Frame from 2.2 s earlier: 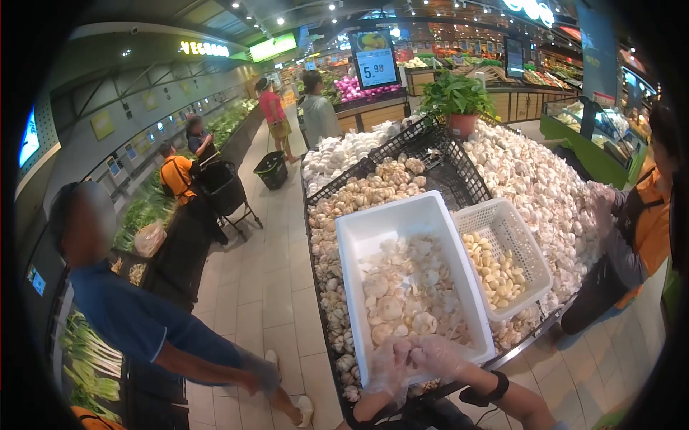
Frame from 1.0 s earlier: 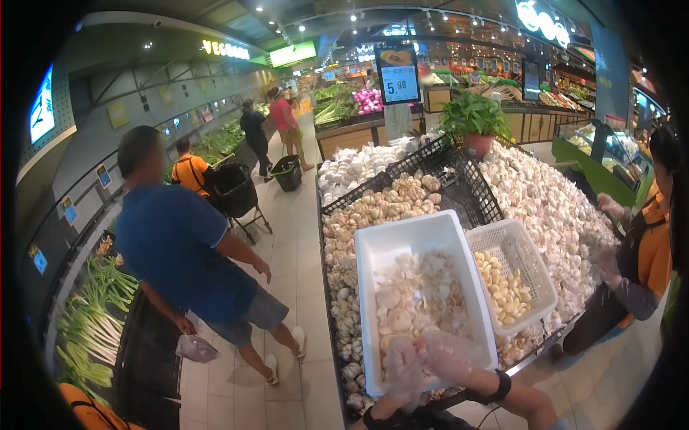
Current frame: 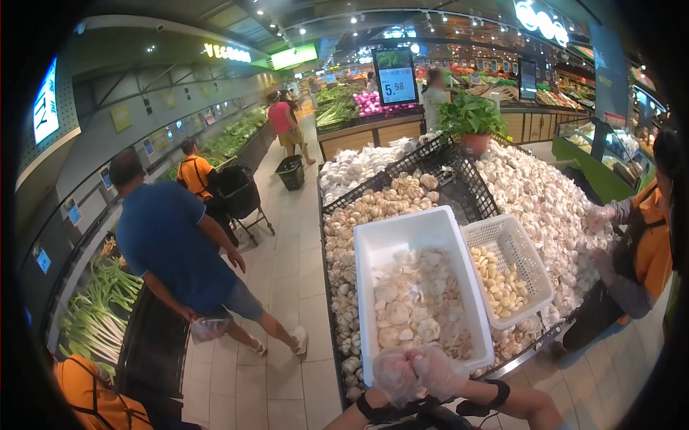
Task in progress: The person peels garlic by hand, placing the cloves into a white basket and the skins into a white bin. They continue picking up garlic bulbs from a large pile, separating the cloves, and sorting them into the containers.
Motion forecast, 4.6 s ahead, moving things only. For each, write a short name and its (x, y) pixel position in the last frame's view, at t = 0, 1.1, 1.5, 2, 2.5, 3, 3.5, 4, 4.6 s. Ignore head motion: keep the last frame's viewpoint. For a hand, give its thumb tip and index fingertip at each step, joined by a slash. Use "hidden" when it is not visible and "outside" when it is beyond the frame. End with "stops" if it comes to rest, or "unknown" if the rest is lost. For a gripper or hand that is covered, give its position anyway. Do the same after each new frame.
garlic clove: (413, 359) (398, 346) (399, 339) (420, 347) (421, 340) (424, 342) (414, 339) (419, 346) (415, 341)
left hand: (413, 361)/(412, 367) (404, 345)/(411, 340) (397, 340)/(399, 342) (409, 348)/(411, 347) (418, 344)/(415, 339) (421, 349)/(423, 343) (418, 350)/(416, 337) (414, 356)/(418, 346) (416, 344)/(415, 333)
right hand: (408, 367)/(405, 364) (396, 356)/(397, 347) (398, 340)/(402, 339) (422, 354)/(425, 351) (423, 345)/(424, 343) (424, 351)/(427, 348) (421, 346)/(418, 339) (423, 357)/(422, 348) (421, 352)/(414, 339)

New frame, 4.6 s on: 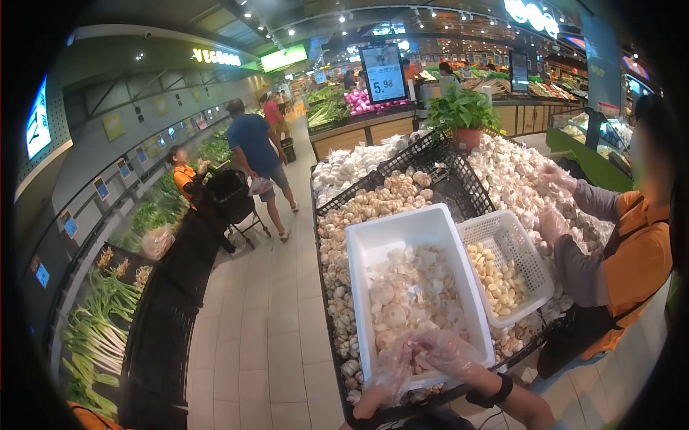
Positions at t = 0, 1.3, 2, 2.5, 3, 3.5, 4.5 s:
garlic clove: (412, 344) (417, 344) (413, 350) (422, 376) (421, 397) (421, 405) (407, 382)
left hand: (413, 347)/(412, 335) (412, 346)/(410, 342) (407, 348)/(407, 348) (418, 374)/(410, 367) (421, 401)/(414, 394) (411, 406)/(421, 402) (406, 386)/(402, 373)
right hand: (418, 356)/(411, 343) (421, 351)/(413, 340) (415, 357)/(408, 345) (422, 382)/(416, 375) (423, 402)/(420, 394) (447, 408)/(440, 403) (432, 388)/(420, 381)

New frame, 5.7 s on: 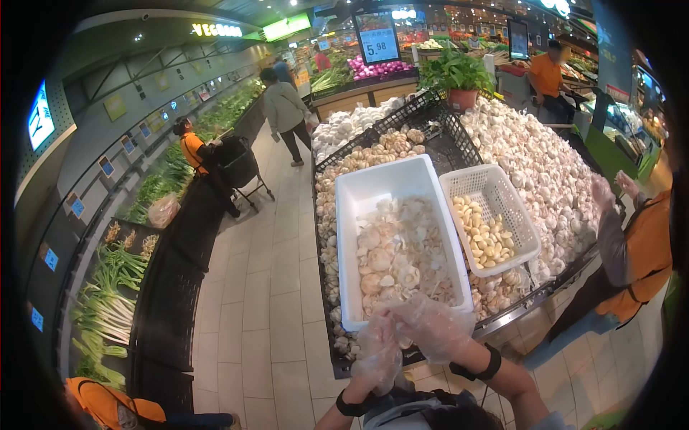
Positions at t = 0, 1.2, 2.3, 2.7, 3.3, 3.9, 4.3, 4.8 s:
garlic clove: (392, 316) (407, 323) (391, 300) (392, 301) (367, 287) (370, 274) (380, 271) (404, 305)
left hand: (393, 318)/(393, 313) (409, 339)/(401, 329) (385, 310)/(398, 301) (384, 313)/(386, 295) (372, 291)/(365, 279) (382, 273)/(375, 264) (370, 260)/(383, 260) (413, 313)/(411, 311)
right hand: (400, 326)/(390, 312) (410, 330)/(409, 320) (417, 294)/(408, 282) (396, 309)/(393, 299) (389, 324)/(399, 313) (377, 351)/(374, 339) (379, 344)/(378, 337) (425, 289)/(431, 256)

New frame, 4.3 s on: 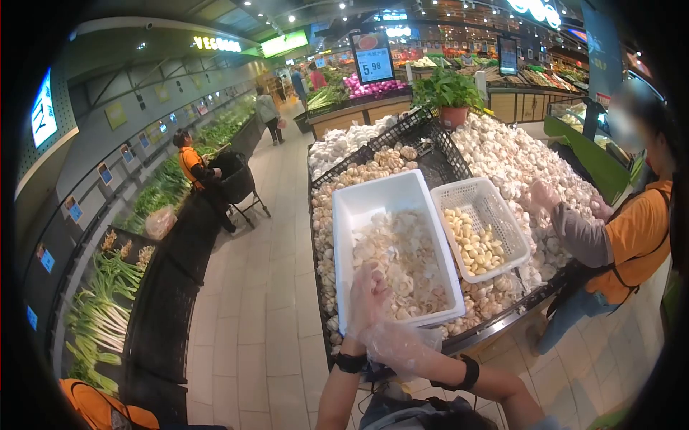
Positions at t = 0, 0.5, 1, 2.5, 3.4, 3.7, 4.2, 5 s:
garlic clove: (376, 276) (398, 306) hidden (397, 304) (380, 288) (388, 291) (392, 296) (379, 286)
left hand: (366, 266)/(378, 267) (407, 314)/(405, 312) (434, 341)/(430, 335) (397, 315)/(396, 314) (371, 293)/(380, 287) (389, 295)/(392, 285) (394, 304)/(395, 294) (378, 294)/(380, 286)
right hand: (376, 346)/(374, 340) (418, 291)/(423, 261) (409, 292)/(411, 276) (406, 316)/(401, 303) (431, 303)/(429, 305) (416, 299)/(414, 294) (397, 301)/(396, 293) (409, 286)/(407, 283)

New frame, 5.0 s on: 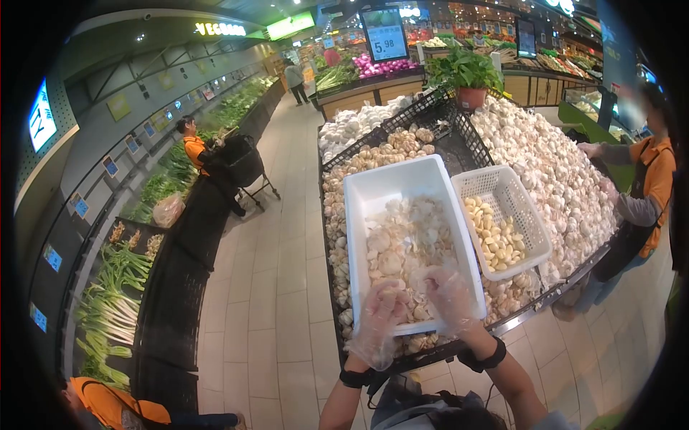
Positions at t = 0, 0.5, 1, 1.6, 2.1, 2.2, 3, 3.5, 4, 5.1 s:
garlic clove: (397, 286) (404, 294) (412, 297) (387, 293) (403, 293) (401, 297) (417, 295) hidden hidden hidden
left hand: (396, 295)/(398, 285) (404, 302)/(405, 289) (405, 309)/(409, 295) (384, 296)/(395, 286) (404, 299)/(411, 292) (402, 302)/(409, 292) (403, 293)/(407, 289) (389, 301)/(394, 299) (365, 311)/(367, 306) (369, 314)/(370, 308)
right hand: (429, 284)/(426, 281) (414, 298)/(411, 286) (415, 304)/(415, 296) (431, 285)/(431, 280) (421, 297)/(413, 283) (417, 300)/(405, 284) (422, 301)/(417, 292) (437, 242)/(429, 231) (414, 309)/(394, 307) (431, 272)/(422, 266)

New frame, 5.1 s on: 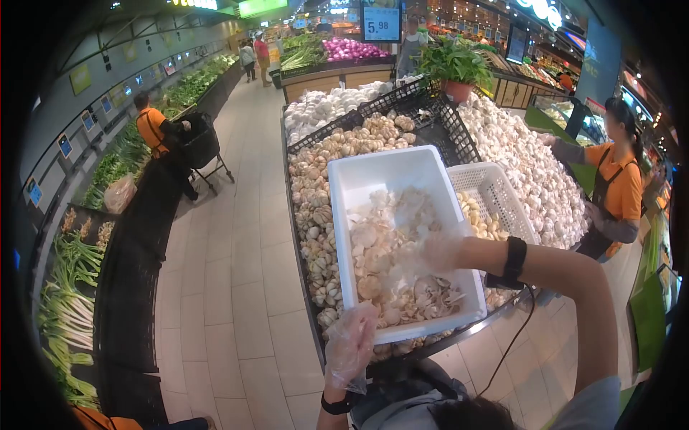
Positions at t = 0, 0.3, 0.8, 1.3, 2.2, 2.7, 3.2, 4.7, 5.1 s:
left hand: (372, 320)/(372, 314) (378, 323)/(379, 317) (378, 322)/(379, 318) (374, 326)/(376, 319) (392, 316)/(393, 309) (395, 320)/(396, 318) (392, 320)/(394, 316) (401, 303)/(392, 294) (404, 305)/(393, 293)
right hand: (428, 269)/(416, 263) (382, 262)/(378, 259) (367, 263)/(369, 256) (393, 275)/(395, 271) (431, 263)/(419, 245) (471, 254)/(460, 246) (418, 255)/(411, 247) (404, 323)/(405, 303) (415, 325)/(405, 304)

